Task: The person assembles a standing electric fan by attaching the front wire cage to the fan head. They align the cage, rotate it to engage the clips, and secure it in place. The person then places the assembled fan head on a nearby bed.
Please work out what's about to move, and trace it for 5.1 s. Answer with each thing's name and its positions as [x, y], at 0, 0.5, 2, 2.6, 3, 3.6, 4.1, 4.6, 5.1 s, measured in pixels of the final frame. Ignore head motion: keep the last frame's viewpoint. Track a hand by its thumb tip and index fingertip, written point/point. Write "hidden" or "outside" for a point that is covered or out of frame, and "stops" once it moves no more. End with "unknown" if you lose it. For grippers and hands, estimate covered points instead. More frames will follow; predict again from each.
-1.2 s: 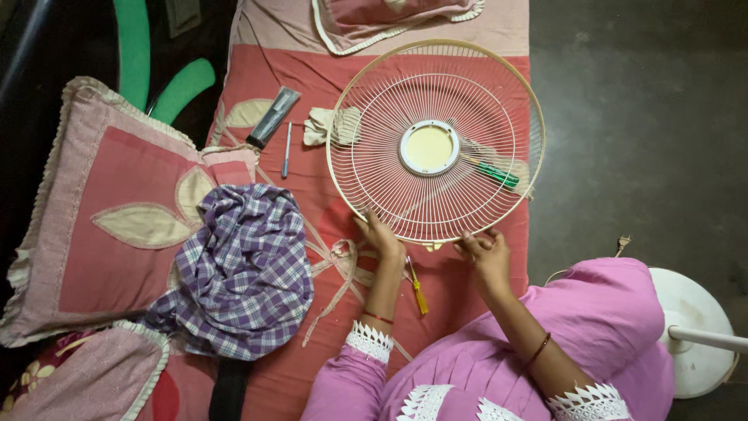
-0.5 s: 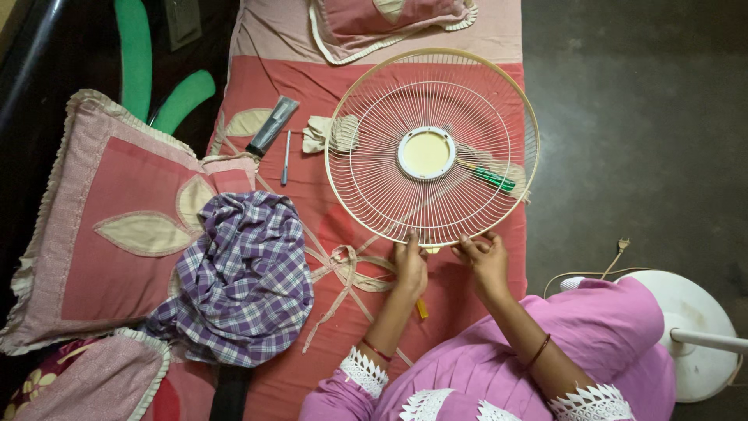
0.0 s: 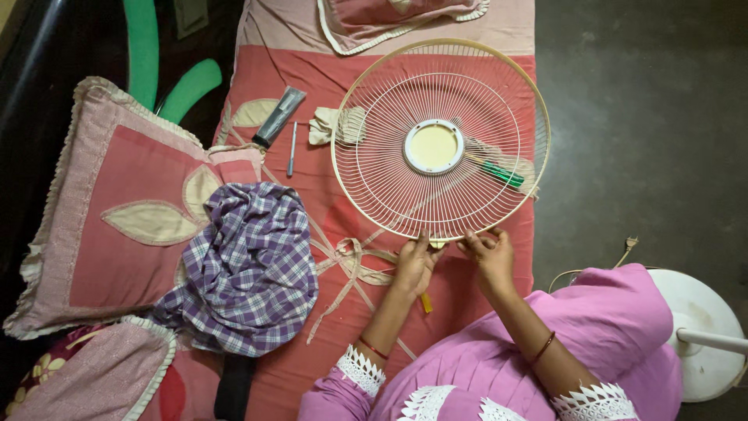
round white wire fan cage: [436, 144] [436, 141] [424, 155] [428, 158] [436, 176] stops
left hand: [422, 230]/[437, 232] [428, 231]/[442, 239] [407, 244]/[414, 245] [380, 244]/[388, 246] [362, 235]/[374, 239] [365, 232]/[373, 241] [360, 233]/[362, 242] [355, 224]/[359, 232] [336, 199]/[343, 206]
right hand: [472, 231]/[484, 225] [471, 230]/[483, 224] [525, 198]/[530, 198] [515, 215]/[525, 201] [519, 236]/[532, 232] [550, 134]/[552, 142] [557, 129]/[558, 133] [556, 131]/[556, 141] [551, 165]/[546, 177]

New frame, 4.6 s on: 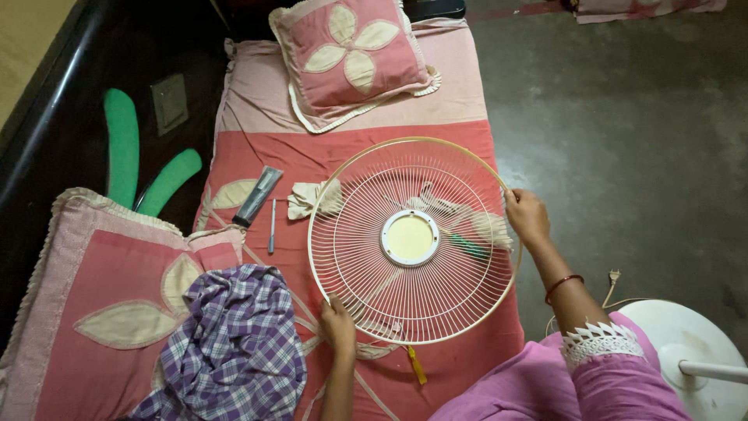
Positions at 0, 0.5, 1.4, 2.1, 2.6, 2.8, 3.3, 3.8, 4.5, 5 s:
round white wire fan cage: [411, 239] [407, 241] [415, 251] [415, 251] [410, 251] [413, 252] [415, 239] [427, 240] [426, 233] [421, 224]
left hand: [333, 297]/[339, 303] [312, 274]/[320, 279] [315, 243]/[323, 250] [314, 243]/[322, 251] [312, 246]/[317, 252] [314, 247]/[317, 254] [315, 251]/[317, 259] [324, 256]/[319, 242] [326, 262]/[330, 255] [335, 274]/[331, 265]
right hand: [507, 190]/[509, 197] [510, 220]/[507, 231] [504, 192]/[508, 197] [512, 202]/[506, 210] [523, 244]/[517, 236] [524, 262]/[517, 254] [519, 270]/[522, 252] [525, 275]/[532, 253] [522, 279]/[526, 262] [499, 285]/[502, 277]

